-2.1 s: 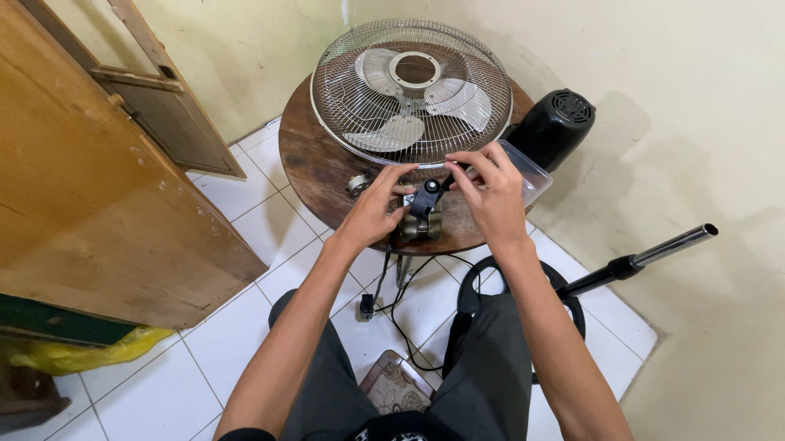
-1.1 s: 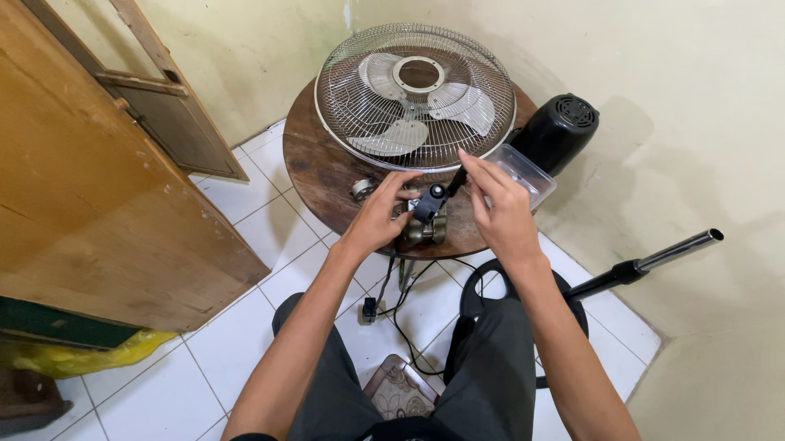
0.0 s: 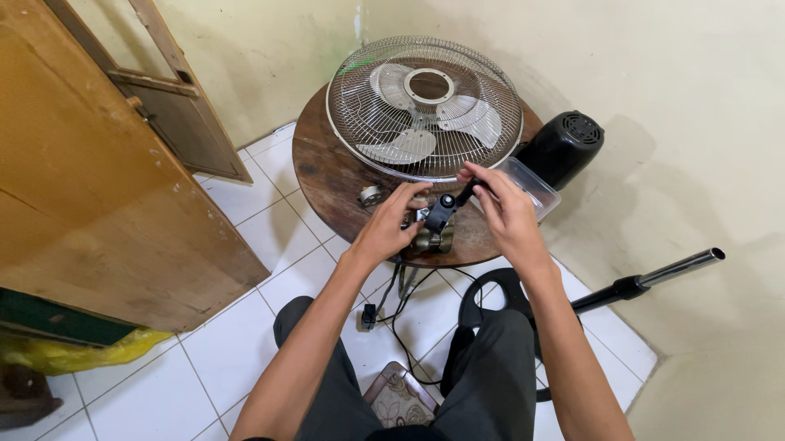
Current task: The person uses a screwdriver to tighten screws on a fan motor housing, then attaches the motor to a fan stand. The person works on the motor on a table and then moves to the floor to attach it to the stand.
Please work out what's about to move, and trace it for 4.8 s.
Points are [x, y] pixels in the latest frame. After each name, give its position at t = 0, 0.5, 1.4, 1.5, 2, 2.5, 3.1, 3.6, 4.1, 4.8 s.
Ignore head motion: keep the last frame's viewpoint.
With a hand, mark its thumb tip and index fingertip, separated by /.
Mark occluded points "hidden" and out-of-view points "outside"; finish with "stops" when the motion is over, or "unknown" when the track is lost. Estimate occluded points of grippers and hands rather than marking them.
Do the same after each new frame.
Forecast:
left hand: [423, 227]/[432, 185] [426, 228]/[433, 188] [423, 226]/[432, 196] [421, 226]/[432, 196] [419, 231]/[434, 203] [423, 229]/[437, 204] [427, 236]/[433, 203] [439, 231]/[433, 191] [434, 238]/[420, 188] [429, 241]/[427, 207]
right hand: [474, 188]/[466, 161] [475, 190]/[473, 172] [482, 179]/[462, 187] [480, 186]/[466, 197] [481, 182]/[485, 210] [496, 172]/[480, 197] [491, 167]/[482, 194] [492, 158]/[485, 187] stops

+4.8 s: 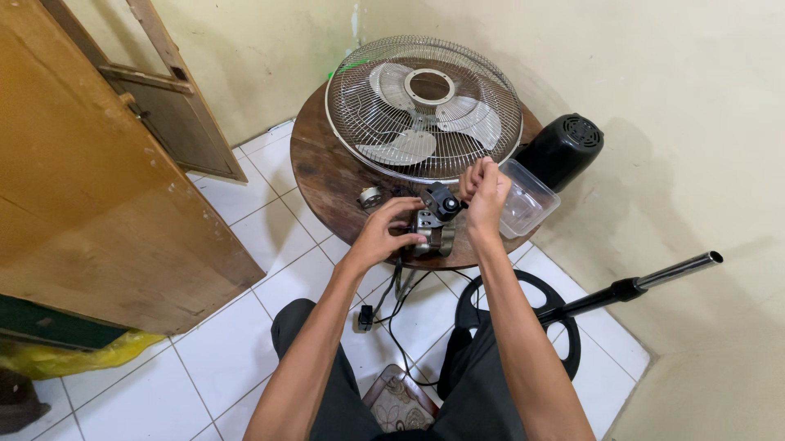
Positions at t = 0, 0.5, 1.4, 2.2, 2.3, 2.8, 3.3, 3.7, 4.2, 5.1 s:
left hand: [425, 241]/[424, 206] [429, 238]/[427, 209] [425, 228]/[421, 211] stops
right hand: [489, 157]/[483, 186] [490, 155]/[482, 185] [490, 171]/[477, 171] [495, 159]/[474, 189] [496, 160]/[473, 188] [473, 188]/[472, 186] [469, 198]/[461, 180] [462, 191]/[460, 177] [469, 189]/[481, 152] [465, 187]/[453, 171]

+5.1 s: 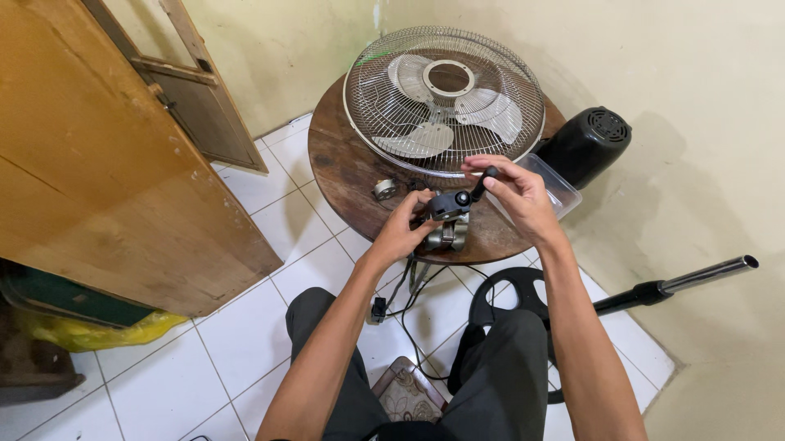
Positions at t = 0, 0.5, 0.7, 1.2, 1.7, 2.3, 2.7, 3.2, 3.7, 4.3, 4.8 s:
right hand: [485, 183]/[473, 167] [507, 159]/[492, 180] [484, 157]/[468, 173] [506, 146]/[485, 187] [505, 147]/[492, 182] [494, 186]/[492, 172] [488, 179]/[487, 151] [485, 188]/[478, 168] [485, 185]/[484, 167] [483, 175]/[475, 149] [491, 163]/[455, 155]

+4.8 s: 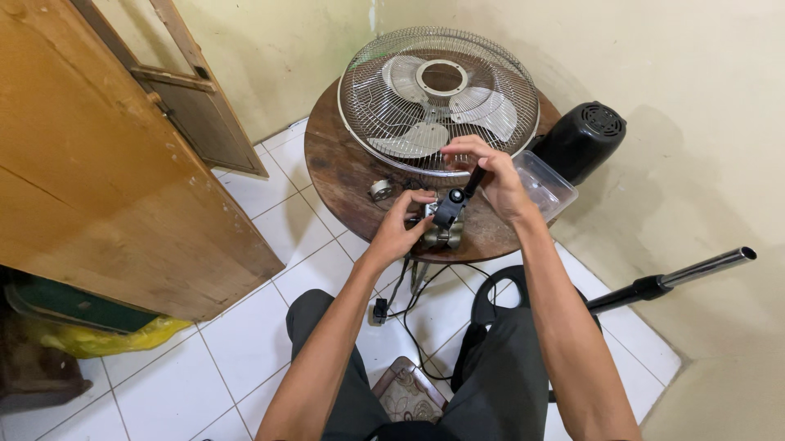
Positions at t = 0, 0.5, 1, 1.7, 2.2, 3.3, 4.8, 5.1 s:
right hand: [483, 161]/[447, 154] [480, 144]/[489, 177] [486, 146]/[481, 178] [483, 148]/[479, 183] [499, 158]/[484, 159] [487, 155]/[482, 184] [462, 170]/[460, 167] [479, 178]/[481, 147]

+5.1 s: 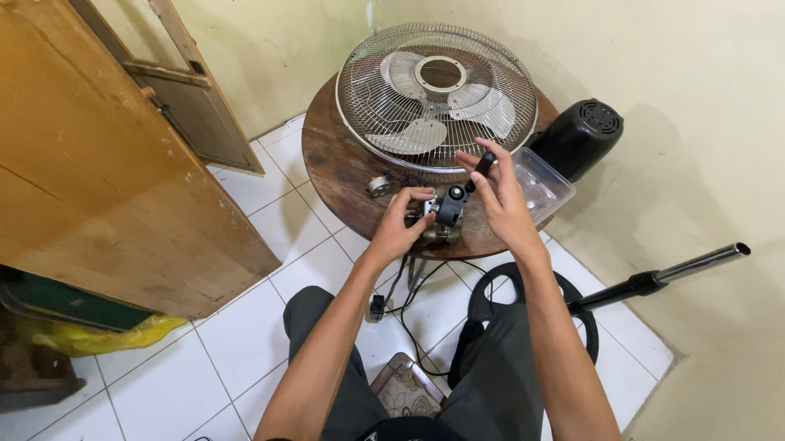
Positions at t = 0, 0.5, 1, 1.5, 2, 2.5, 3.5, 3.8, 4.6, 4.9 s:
left hand: [434, 215]/[431, 198] [436, 215]/[433, 198] [434, 216]/[432, 199] [434, 215]/[432, 198] [434, 217]/[431, 197] [435, 217]/[432, 196] [442, 209]/[444, 172] [432, 193]/[439, 178] [449, 228]/[442, 176] [448, 228]/[440, 176]
right hand: [475, 173]/[477, 142] [470, 180]/[465, 147] [472, 180]/[475, 153] [477, 177]/[478, 145] [477, 176]/[474, 154] [476, 168]/[481, 150] [478, 178]/[479, 163] [476, 176]/[477, 162] [475, 177]/[480, 161] [477, 179]/[494, 148]

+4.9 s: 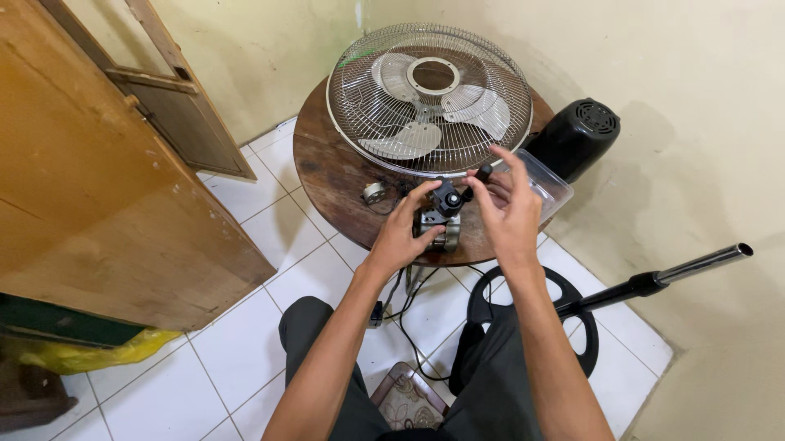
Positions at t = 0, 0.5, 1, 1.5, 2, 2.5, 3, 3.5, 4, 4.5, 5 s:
black-handled screwdriver: [477, 183] [473, 189] [474, 187] [476, 186] [475, 192] [513, 186] [527, 205] [535, 187] [536, 192] [527, 196] [519, 199]
left hand: [446, 232]/[436, 180] [441, 228]/[434, 180] [442, 234]/[434, 184] [441, 232]/[434, 185] [442, 233]/[435, 184] [444, 233]/[433, 181] [448, 221]/[437, 163] [516, 174]/[519, 163] [502, 196]/[515, 181] [485, 200]/[497, 187] [499, 203]/[515, 177]
right hand: [474, 182]/[491, 151] [473, 186]/[465, 157] [477, 180]/[470, 180] [483, 148]/[481, 184] [499, 153]/[480, 184] [569, 146]/[549, 173] [557, 202]/[558, 202] [564, 188]/[562, 179] [545, 199]/[551, 183] [530, 208]/[532, 195] [517, 210]/[516, 198]

